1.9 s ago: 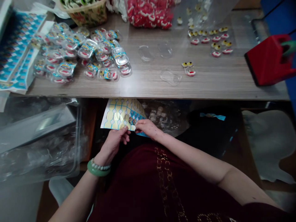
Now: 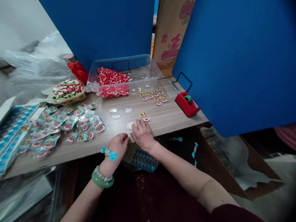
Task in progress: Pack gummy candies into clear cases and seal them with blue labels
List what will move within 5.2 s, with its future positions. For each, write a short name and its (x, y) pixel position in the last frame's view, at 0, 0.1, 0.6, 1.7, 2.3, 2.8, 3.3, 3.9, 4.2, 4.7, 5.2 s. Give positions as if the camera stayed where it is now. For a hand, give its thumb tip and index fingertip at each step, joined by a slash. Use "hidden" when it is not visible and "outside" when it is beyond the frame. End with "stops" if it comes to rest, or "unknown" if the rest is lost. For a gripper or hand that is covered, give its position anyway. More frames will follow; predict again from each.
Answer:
blue bow-shaped label: (109, 154) (108, 155) (114, 145) (107, 167) (105, 174) (122, 188) (124, 178) (125, 168) (127, 165) (128, 165) (127, 163)
clear case with gummy eyes and mouth: (145, 117) (145, 117) (144, 116) (130, 140) (129, 152) hidden hidden (127, 168) (128, 167) (129, 165) (130, 163)
clear plastic lid: (131, 126) (130, 130) (132, 133) (130, 140) (129, 152) hidden hidden (127, 167) (129, 167) (129, 165) (130, 163)
left hand: (127, 138)/(129, 139) (126, 139)/(128, 139) (132, 132)/(133, 131) (131, 141)/(130, 141) (125, 156)/(128, 157) (129, 178)/(136, 173) unknown
right hand: (134, 132)/(134, 128) (132, 136)/(133, 132) (149, 114)/(146, 115) (132, 140)/(132, 138) (132, 145)/(131, 139) (113, 179)/(114, 182) unknown

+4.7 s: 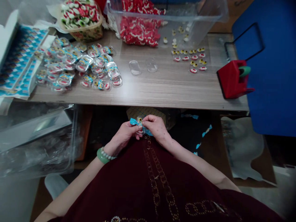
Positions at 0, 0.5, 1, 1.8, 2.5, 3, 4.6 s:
clear plastic lid: (135, 67) (135, 67) (135, 67) (135, 67) (135, 67) (135, 67) (140, 78)
left hand: (144, 127)/(141, 128) (144, 123)/(141, 126) (142, 119)/(139, 122) (141, 121)/(142, 127) (143, 120)/(141, 120) (137, 118)/(134, 120) (84, 58)/(85, 56)
right hand: (143, 122)/(143, 124) (144, 122)/(143, 125) (149, 120)/(149, 112) (144, 123)/(144, 122) (143, 123)/(143, 124) (143, 122)/(143, 121) (141, 85)/(140, 86)

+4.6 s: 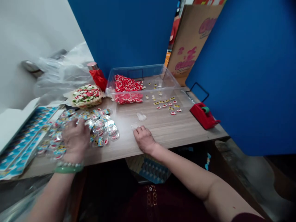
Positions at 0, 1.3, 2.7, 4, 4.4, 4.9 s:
clear case with gummy eyes and mouth: (172, 111) (173, 109) (148, 134) (157, 167) (159, 169) (161, 168)
clear plastic lid: (135, 128) (152, 135) (146, 144) (161, 168) (164, 170) (167, 169)
left hand: (90, 126)/(90, 123) (151, 137)/(147, 136) (149, 144)/(148, 144) (161, 167)/(159, 166) (163, 169)/(160, 168) (166, 172)/(162, 171)
right hand: (137, 134)/(136, 134) (171, 116)/(169, 111) (153, 139)/(150, 136) (161, 169)/(156, 167) (163, 168)/(163, 168) (163, 167)/(164, 169)

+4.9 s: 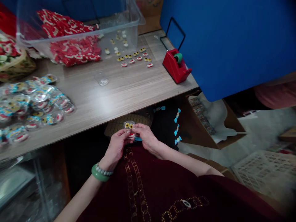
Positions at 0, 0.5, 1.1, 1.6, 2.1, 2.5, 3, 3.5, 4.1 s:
blue bow-shaped label: (160, 109) (158, 109) (130, 127) (120, 138) (123, 135) (123, 136) (122, 135) (120, 134) (124, 136)
clear case with gummy eyes and mouth: (130, 130) (126, 135) (122, 136) (122, 138) (124, 137) (123, 136) (122, 135) (120, 134) (125, 137)
clear plastic lid: (130, 130) (126, 135) (122, 136) (122, 138) (124, 137) (123, 136) (122, 135) (120, 134) (125, 137)
left hand: (132, 132)/(131, 132) (129, 135)/(128, 137) (124, 136)/(124, 139) (124, 140)/(123, 140) (126, 138)/(126, 140) (125, 137)/(126, 141) (123, 134)/(123, 138) (121, 133)/(121, 137) (125, 136)/(125, 142)
right hand: (130, 129)/(133, 130) (161, 108)/(160, 107) (135, 130)/(136, 132) (122, 139)/(124, 139) (126, 135)/(128, 135) (126, 135)/(128, 136) (126, 135)/(126, 137) (127, 134)/(129, 134) (127, 139)/(127, 134)

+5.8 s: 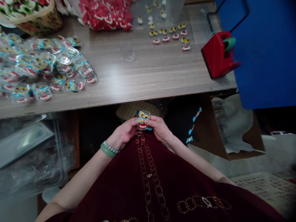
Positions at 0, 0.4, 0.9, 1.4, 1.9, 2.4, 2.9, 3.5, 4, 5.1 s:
blue bow-shaped label: (143, 120) (142, 119) (114, 108) hidden hidden hidden hidden hidden hidden hidden
clear case with gummy eyes and mouth: (143, 120) (142, 118) (114, 108) hidden hidden hidden hidden hidden hidden hidden
clear case with gummy eyes and mouth: (154, 38) (154, 38) (154, 38) (154, 38) (153, 28) (153, 57) (148, 67) (153, 70) (147, 72) (137, 120)
clear plastic lid: (143, 120) (142, 118) (114, 108) hidden hidden hidden hidden hidden hidden hidden
clear plastic lid: (128, 52) (128, 52) (128, 52) (126, 57) (136, 62) (129, 78) (122, 92) (142, 106) (143, 111) (137, 122)
left hand: (143, 121)/(143, 120) (140, 116)/(141, 119) (115, 106)/(114, 103) unknown
right hand: (144, 121)/(144, 122) (142, 121)/(141, 120) (113, 107)/(118, 109) (130, 66)/(130, 67) (149, 37)/(146, 39) (148, 65)/(145, 64) (127, 97)/(125, 97) (153, 70)/(152, 71) (152, 71)/(150, 70) (141, 116)/(141, 113)

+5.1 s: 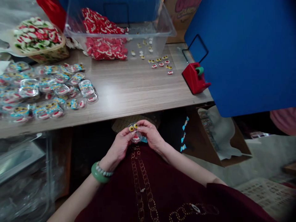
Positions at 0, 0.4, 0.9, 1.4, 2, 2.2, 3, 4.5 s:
blue bow-shaped label: (185, 123) (185, 123) (185, 123) (185, 124) (184, 123) (184, 123) (162, 128) (141, 133)
clear case with gummy eyes and mouth: (135, 133) (139, 133) (149, 132) (152, 132) (153, 135) (151, 135) (147, 133) (143, 133)
clear plastic lid: (135, 134) (139, 133) (149, 132) (152, 132) (152, 135) (151, 135) (147, 133) (143, 133)
left hand: (138, 133)/(137, 131) (139, 134)/(137, 135) (148, 132)/(145, 133) (152, 132)/(146, 135) (151, 135)/(146, 138) (150, 135)/(145, 137) (147, 132)/(144, 135) (146, 133)/(142, 136)
right hand: (138, 129)/(137, 126) (140, 131)/(140, 130) (159, 124)/(157, 124) (189, 126)/(184, 121) (187, 121)/(184, 114) (185, 121)/(184, 115) (170, 130)/(171, 132) (143, 133)/(147, 135)

